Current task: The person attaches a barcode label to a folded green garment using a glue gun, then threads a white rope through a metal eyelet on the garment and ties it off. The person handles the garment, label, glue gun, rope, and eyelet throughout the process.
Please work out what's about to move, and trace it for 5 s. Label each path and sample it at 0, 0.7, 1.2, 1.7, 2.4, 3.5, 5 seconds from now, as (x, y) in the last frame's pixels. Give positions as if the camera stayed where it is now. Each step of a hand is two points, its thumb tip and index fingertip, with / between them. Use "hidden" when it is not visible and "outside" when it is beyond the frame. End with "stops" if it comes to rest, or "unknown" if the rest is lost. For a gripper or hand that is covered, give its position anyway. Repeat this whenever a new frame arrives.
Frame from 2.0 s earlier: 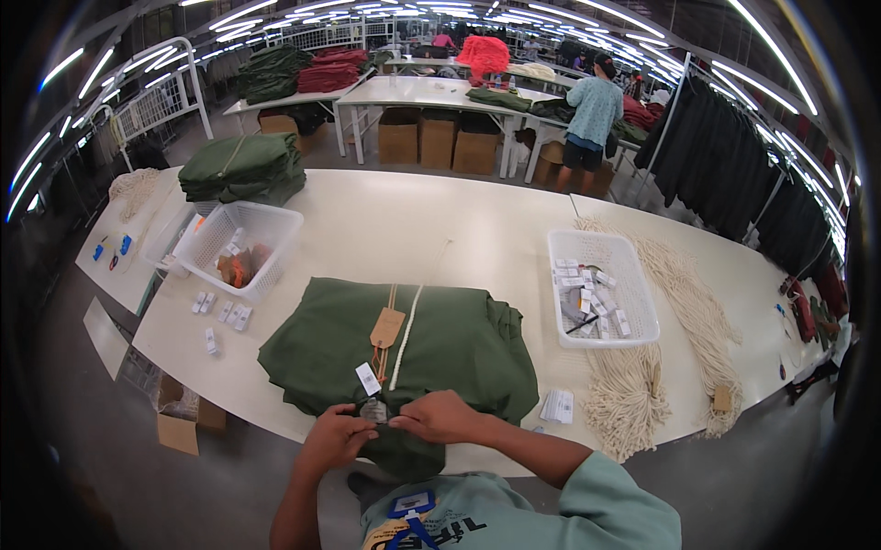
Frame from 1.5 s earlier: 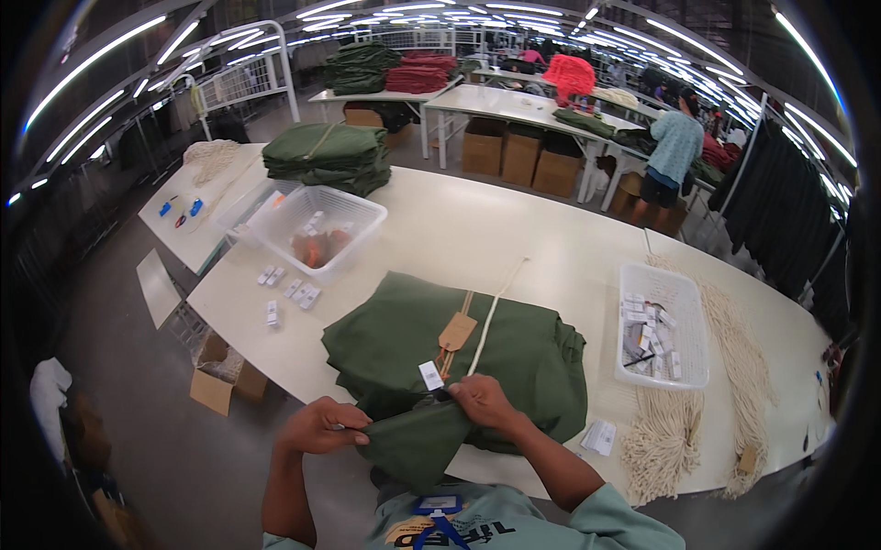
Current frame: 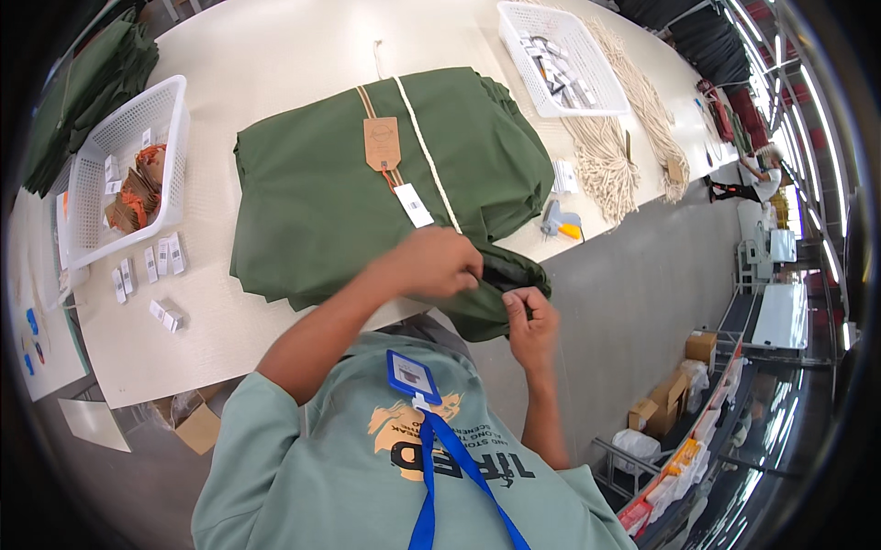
green garment: (392, 199) (395, 197) (407, 188) (423, 187) (423, 182) (398, 202) (392, 197)
left hand: (471, 286)/(471, 279) (423, 255)/(435, 245) (424, 251)/(428, 247) (405, 249)/(417, 243) (409, 240)/(418, 234) (359, 183)/(363, 191) (413, 252)/(429, 238)
right hand: (504, 295)/(506, 297) (482, 280)/(484, 284) (472, 280)/(472, 284) (455, 277)/(455, 279) (452, 272)/(448, 275) (509, 330)/(519, 328) (424, 260)/(430, 255)

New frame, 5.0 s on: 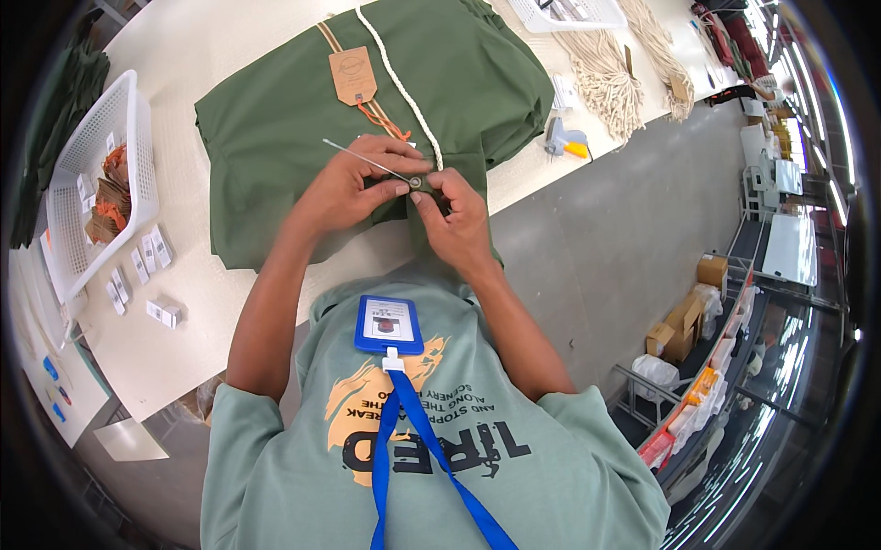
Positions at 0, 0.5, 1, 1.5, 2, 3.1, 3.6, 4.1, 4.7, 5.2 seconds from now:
green garment: (372, 131) (377, 126) (367, 134) (354, 129) (354, 126) (372, 112) (369, 112) (387, 107) (429, 84) (409, 102)
white drawstring rope: (405, 89) (405, 89) (405, 89) (405, 89) (405, 89) (405, 89) (405, 89) (340, 122) (340, 105) (340, 105)
long thin metal threading needle: (365, 159) (359, 162) hidden hidden hidden hidden (333, 111) (264, 94) (275, 69) (275, 69)
left hand: (404, 188)/(420, 170) (402, 185)/(409, 173) (414, 185)/(422, 170) (420, 173)/(423, 171) (415, 187)/(427, 170) (413, 188)/(411, 175) (367, 131)/(370, 141) (296, 87)/(303, 99) (406, 167)/(418, 113) (395, 269)/(392, 247)
right hand: (419, 195)/(425, 188) (420, 188)/(420, 185) (430, 186)/(428, 182) (430, 192)/(432, 188) (433, 192)/(434, 183) (423, 187)/(421, 183) (416, 200)/(430, 213) (488, 235)/(515, 234) (494, 232)/(507, 220) (484, 210)/(497, 190)

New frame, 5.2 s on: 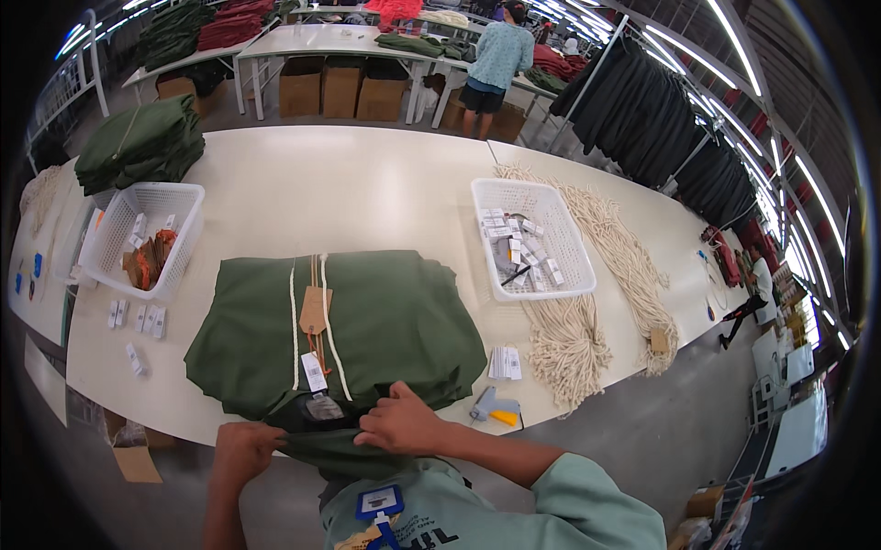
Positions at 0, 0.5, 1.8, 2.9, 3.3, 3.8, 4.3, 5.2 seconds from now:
green garment: (335, 346) (335, 348) (346, 363) (347, 361) (339, 358) (337, 345) stops
white drawstring rope: (295, 327) (295, 327) (327, 365) (328, 365) (300, 345) (315, 363) (378, 386) (368, 382)
long thin metal threading needle: (297, 257) (297, 257) (297, 257) (297, 257) (290, 264) (327, 297) (425, 334) (409, 334)
left hand: (280, 447)/(283, 433) (298, 474)/(301, 467) (379, 526)/(363, 515) (372, 525)/(361, 517) (349, 516)/(335, 504) (314, 373)/(329, 375) (365, 402)/(371, 417) (377, 398)/(378, 402)
right hand: (354, 442)/(375, 432) (338, 468)/(361, 458) (325, 335)/(310, 335) (308, 281)/(298, 282) (287, 291)/(298, 283) (306, 299)/(303, 314) (426, 330)/(416, 335) (415, 322)/(404, 340)

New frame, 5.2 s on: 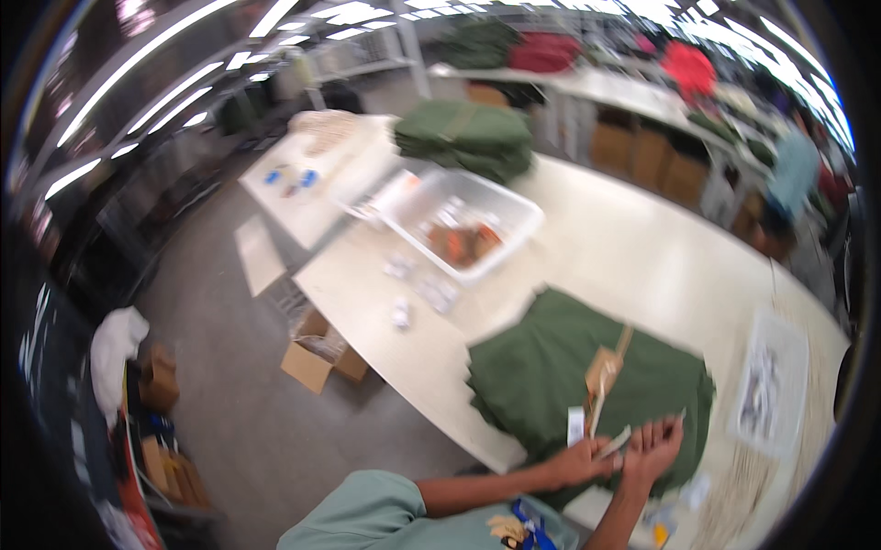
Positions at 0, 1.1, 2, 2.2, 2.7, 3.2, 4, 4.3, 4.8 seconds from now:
white drawstring rope: (610, 446) (584, 420) (573, 430) (572, 432) (592, 436) stops
long thin metal threading needle: (670, 423) hidden (665, 539) stops
left hand: (617, 462)/(612, 465) (593, 451)/(591, 463) (626, 472)/(624, 476) (629, 475)/(624, 477) (613, 479)/(610, 482) (596, 483)/(593, 487) (592, 467)/(588, 472) (575, 481)/(569, 484) (570, 474)/(573, 476)
right hand: (682, 417)/(670, 427) (598, 499)/(597, 499) (685, 518)/(687, 520) (690, 513)/(694, 513) (626, 489)/(628, 487) (602, 502)/(606, 501) (577, 482)/(572, 485) (580, 488)/(578, 493) (574, 482)/(575, 486)

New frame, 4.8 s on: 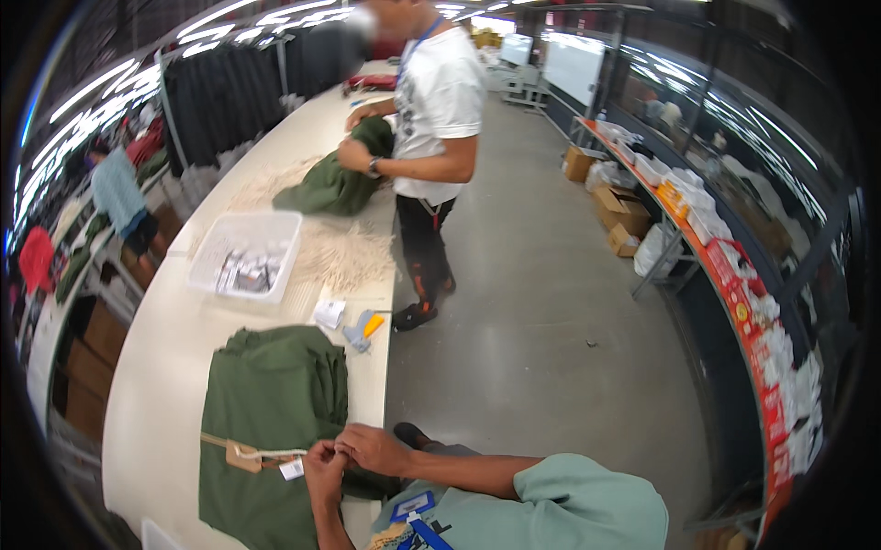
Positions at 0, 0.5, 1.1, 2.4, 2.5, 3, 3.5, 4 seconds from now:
white drawstring rope: (303, 452) (296, 452) (296, 452) (286, 452) stops
left hand: (342, 451)/(342, 447) (340, 448)/(338, 440) (327, 443)/(322, 438) (316, 437)/(316, 432) (315, 438)/(314, 432) (312, 438)/(312, 432) (318, 443)/(322, 440) (314, 439)/(321, 443)
right hand: (341, 449)/(344, 446) (335, 443)/(339, 438) (326, 431)/(331, 440) (318, 428)/(315, 426) (317, 430)/(313, 426) (317, 433)/(313, 428) (322, 431)/(323, 431) (324, 438)/(315, 429)

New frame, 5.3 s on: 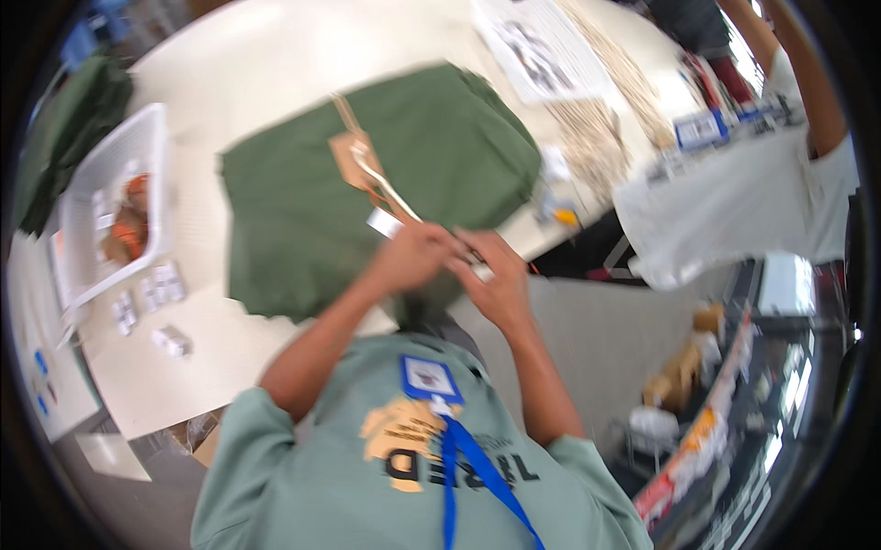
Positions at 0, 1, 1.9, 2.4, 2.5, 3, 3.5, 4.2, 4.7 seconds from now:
white drawstring rope: (413, 216) (424, 223) (426, 219) (430, 221) (430, 221) (426, 228) stops
left hand: (450, 248)/(450, 254) (457, 237)/(433, 257) (456, 258)/(456, 260) (459, 257)/(455, 265) (459, 255)/(453, 265) (468, 281)/(471, 266) (467, 291)/(467, 285) (472, 271)/(465, 274) (461, 247)/(435, 269)
right hand: (457, 261)/(465, 235) (455, 281)/(461, 282) (509, 261)/(506, 253) (475, 265)/(476, 253) (475, 267)/(476, 261) (470, 269)/(471, 278) (476, 282)/(479, 289) (472, 286)/(475, 265) (454, 285)/(463, 288)

